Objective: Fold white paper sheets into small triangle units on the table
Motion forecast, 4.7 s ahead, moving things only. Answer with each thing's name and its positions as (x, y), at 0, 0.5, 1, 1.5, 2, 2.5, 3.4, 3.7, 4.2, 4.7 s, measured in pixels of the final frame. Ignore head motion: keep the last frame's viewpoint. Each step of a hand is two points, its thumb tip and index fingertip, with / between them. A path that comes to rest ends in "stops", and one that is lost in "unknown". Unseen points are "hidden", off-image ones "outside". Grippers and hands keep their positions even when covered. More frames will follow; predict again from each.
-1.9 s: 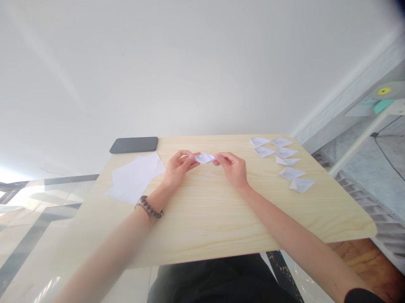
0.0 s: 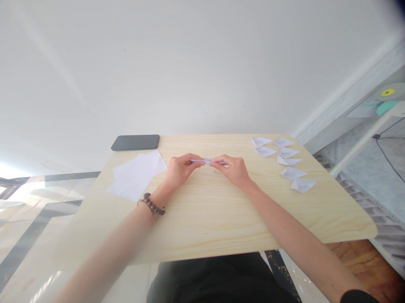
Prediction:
left hand: (204, 163)/(202, 161) (206, 169)/(206, 163) (205, 168)/(207, 165) (205, 168)/(208, 165) (205, 168)/(207, 168) (203, 169)/(205, 169) (201, 167)/(205, 166) (201, 166)/(208, 164) (202, 168)/(203, 172) (204, 169)/(206, 173)

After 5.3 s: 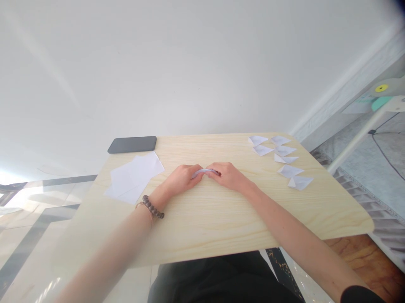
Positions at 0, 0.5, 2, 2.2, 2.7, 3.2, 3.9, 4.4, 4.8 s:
left hand: (204, 174)/(203, 176) (202, 169)/(206, 175) (201, 169)/(200, 172) (198, 170)/(200, 169) (195, 168)/(195, 165) (195, 170)/(197, 168) (198, 171)/(198, 170) (199, 172)/(201, 168) (202, 173)/(202, 169)
right hand: (209, 173)/(206, 173) (212, 167)/(210, 171) (208, 168)/(206, 170) (210, 168)/(207, 169) (213, 168)/(209, 163) (216, 169)/(212, 169) (216, 169)/(212, 170) (212, 169)/(206, 166) (207, 172)/(205, 168)

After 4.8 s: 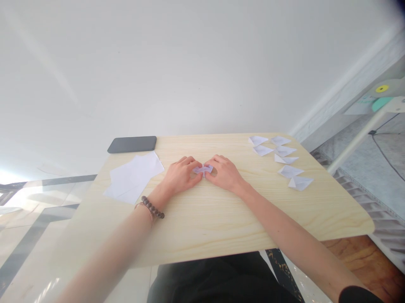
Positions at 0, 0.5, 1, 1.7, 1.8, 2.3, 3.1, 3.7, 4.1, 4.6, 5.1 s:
left hand: (202, 173)/(202, 169) (202, 172)/(202, 168) (193, 167)/(198, 169) (190, 167)/(193, 163) (190, 167)/(193, 164) (190, 166)/(194, 165) (197, 171)/(199, 169) (200, 172)/(202, 169) (201, 172)/(202, 170) (194, 167)/(195, 168) (195, 168)/(195, 163)
right hand: (207, 172)/(205, 168) (207, 173)/(205, 168) (215, 166)/(211, 167) (216, 167)/(210, 168) (215, 167)/(210, 168) (215, 168)/(210, 168) (214, 167)/(208, 167) (212, 169)/(207, 171) (212, 170)/(206, 170) (216, 167)/(209, 167) (216, 162)/(213, 161)

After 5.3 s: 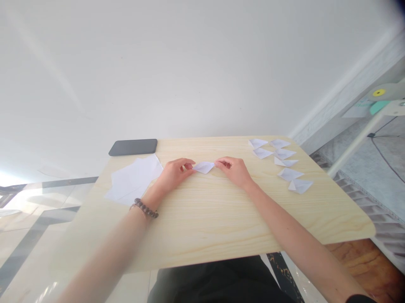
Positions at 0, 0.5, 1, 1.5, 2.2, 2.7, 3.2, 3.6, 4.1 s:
folded white paper boat: (204, 167) (218, 162) (261, 164) stops
white paper sheet: (134, 176) (134, 176) (134, 176) (134, 176) (137, 170) (167, 167) (185, 163) (182, 164) (198, 166)
left hand: (195, 171)/(195, 165) (195, 174)/(197, 164) (196, 173)/(197, 164) (189, 171)/(191, 165) (156, 163)/(153, 158) (192, 169)/(194, 162) (195, 172)/(179, 149) (187, 172)/(178, 151) (191, 170)/(197, 161)
right hand: (218, 164)/(215, 165) (232, 159)/(229, 161) (275, 161)/(277, 162) (227, 162)/(225, 162) (210, 173)/(204, 169) (211, 173)/(206, 165) (212, 169)/(211, 161) (213, 170)/(211, 162) (211, 169)/(209, 165)

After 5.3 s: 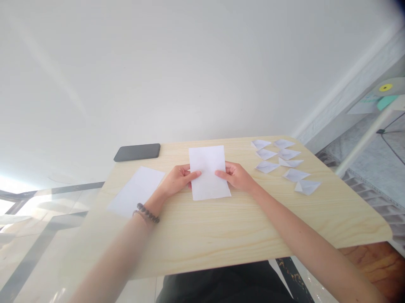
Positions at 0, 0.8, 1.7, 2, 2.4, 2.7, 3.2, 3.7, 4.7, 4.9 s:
white paper sheet: (209, 173) (207, 180) (207, 180) (207, 180) (207, 180) (207, 180) (207, 183) (208, 187) (208, 186) (210, 188)
left hand: (200, 174)/(203, 172) (191, 162)/(203, 168) (201, 170)/(202, 170) (201, 170)/(203, 170) (201, 171)/(203, 171) (202, 170)/(203, 172) (204, 171)/(204, 173) (205, 173)/(205, 176) (206, 174)/(205, 171) (207, 176)/(208, 177)
right hand: (218, 173)/(212, 168) (225, 174)/(213, 175) (214, 172)/(212, 172) (214, 172)/(212, 172) (214, 173)/(212, 173) (214, 173)/(213, 173) (211, 173)/(209, 173) (213, 175)/(212, 177) stops

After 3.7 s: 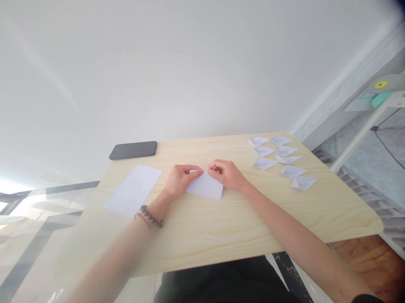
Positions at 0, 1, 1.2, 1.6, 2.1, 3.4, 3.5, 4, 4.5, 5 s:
white paper sheet: (206, 185) (205, 183) (207, 186) (210, 185) (222, 174) (208, 183) (211, 181) (211, 182) (205, 179) (204, 179)
left hand: (203, 171)/(203, 174) (203, 172)/(203, 169) (204, 174)/(205, 175) (202, 173)/(201, 176) (193, 171)/(192, 173) (200, 172)/(200, 175) (199, 172)/(199, 176) (199, 169)/(200, 172) (201, 180)/(203, 173) (200, 178)/(204, 166)
right hand: (211, 172)/(210, 175) (211, 171)/(208, 174) (211, 173)/(209, 175) (213, 171)/(211, 173) (225, 164)/(224, 167) (214, 171)/(212, 175) (216, 170)/(214, 174) (216, 171)/(216, 175) (215, 169)/(216, 170) (216, 175)/(206, 173)

